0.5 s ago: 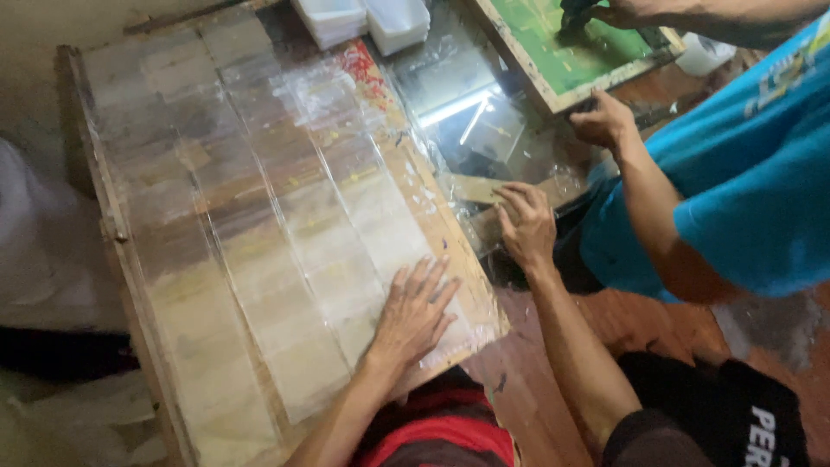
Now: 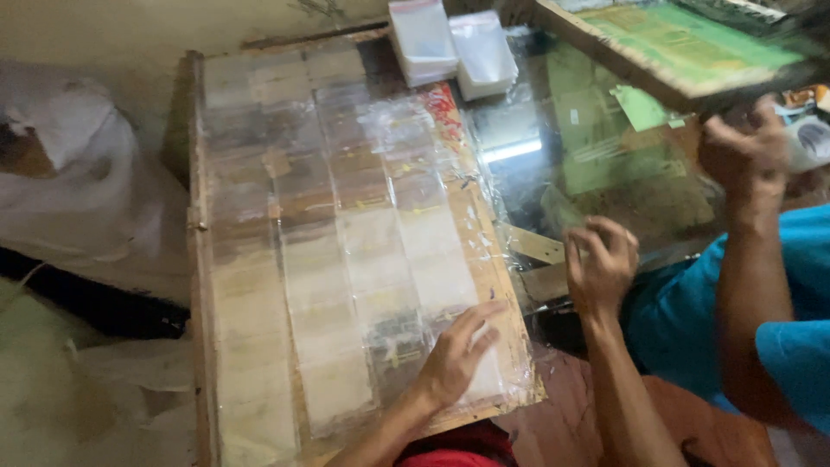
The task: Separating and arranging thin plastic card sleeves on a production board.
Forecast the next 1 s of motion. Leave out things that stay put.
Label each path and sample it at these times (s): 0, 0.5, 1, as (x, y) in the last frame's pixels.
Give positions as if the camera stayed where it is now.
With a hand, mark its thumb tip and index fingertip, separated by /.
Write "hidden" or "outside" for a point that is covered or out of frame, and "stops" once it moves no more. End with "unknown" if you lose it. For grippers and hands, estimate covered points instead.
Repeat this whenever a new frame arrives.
clear plastic card sleeve: (565, 215) (456, 379) (445, 328)
left hand: (494, 330)/(505, 305) (376, 324)/(463, 298) (428, 304)/(429, 278)
right hand: (569, 240)/(571, 237) (508, 391)/(501, 364) (492, 340)/(494, 325)

